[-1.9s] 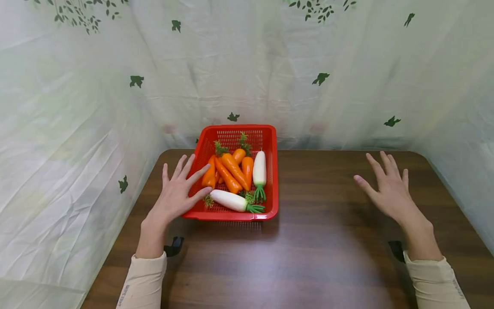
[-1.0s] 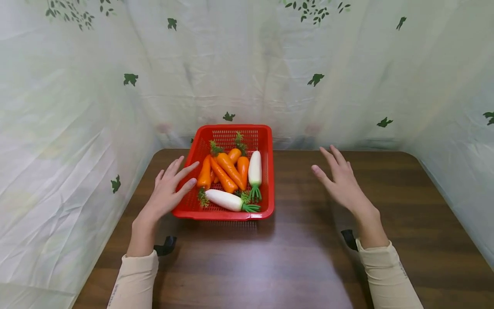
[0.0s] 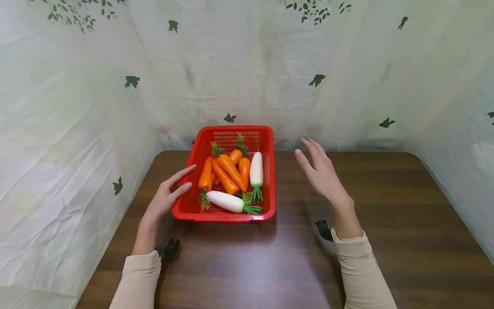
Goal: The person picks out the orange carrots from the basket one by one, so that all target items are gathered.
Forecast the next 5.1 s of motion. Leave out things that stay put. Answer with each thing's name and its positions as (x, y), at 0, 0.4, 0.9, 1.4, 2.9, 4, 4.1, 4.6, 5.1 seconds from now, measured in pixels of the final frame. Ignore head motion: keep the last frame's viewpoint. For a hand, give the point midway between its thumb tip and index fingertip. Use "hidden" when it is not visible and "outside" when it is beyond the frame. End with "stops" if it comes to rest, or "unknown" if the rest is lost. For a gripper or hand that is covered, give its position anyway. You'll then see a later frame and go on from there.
orange carrot: (232, 172) (232, 172) (232, 172) (232, 172) (232, 172) (232, 172) (232, 172) (231, 171) (230, 159)
right hand: (291, 146) (288, 144) (269, 137) (263, 139) (239, 137) (224, 154) (225, 156) (224, 165) (222, 156)

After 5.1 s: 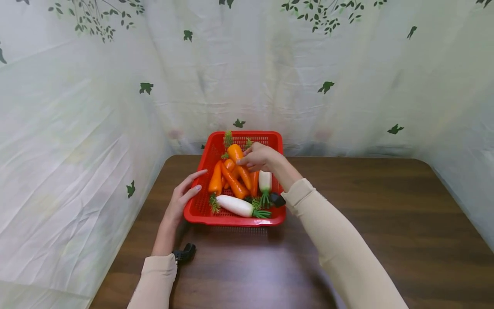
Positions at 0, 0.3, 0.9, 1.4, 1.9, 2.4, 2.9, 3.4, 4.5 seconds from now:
orange carrot: (241, 163) (249, 155) (271, 166) (280, 169) (303, 168) (315, 172) (321, 181) stops
right hand: (232, 160) (242, 152) (264, 159) (274, 164) (296, 163) (309, 167) (315, 176) (318, 178) (315, 161)

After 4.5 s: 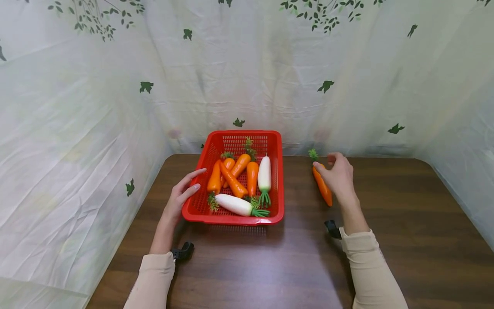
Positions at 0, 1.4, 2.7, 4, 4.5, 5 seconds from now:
orange carrot: (233, 182) (233, 182) (233, 182) (235, 175) (238, 168) (247, 172)
right hand: (314, 160) (271, 150) (233, 155) (228, 175) (229, 166) (238, 168)

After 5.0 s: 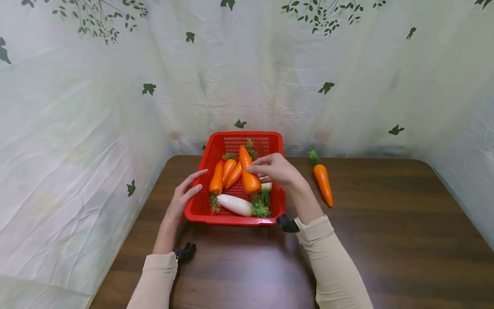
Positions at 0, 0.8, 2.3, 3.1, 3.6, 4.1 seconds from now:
orange carrot: (249, 173) (256, 177) (338, 171) (340, 185) stops
right hand: (240, 168) (250, 173) (332, 167) (333, 181) (335, 177) (327, 164)

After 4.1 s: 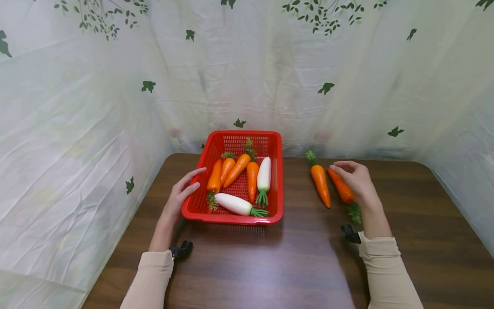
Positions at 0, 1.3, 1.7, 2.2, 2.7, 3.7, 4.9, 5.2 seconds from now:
right hand: (325, 165) (282, 156) (278, 151) (262, 136) (239, 137) (220, 155) (202, 171) (206, 169)

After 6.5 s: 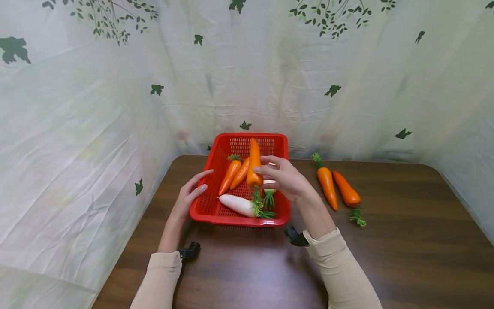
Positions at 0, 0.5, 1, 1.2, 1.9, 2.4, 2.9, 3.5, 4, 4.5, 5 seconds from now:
orange carrot: (255, 165) (263, 165) (291, 162) (296, 163) (361, 164) (371, 171) (369, 182) (363, 188) stops
right hand: (248, 164) (259, 164) (285, 161) (292, 161) (354, 164) (365, 170) (362, 182) (359, 187) (359, 169) (328, 161) (315, 162)

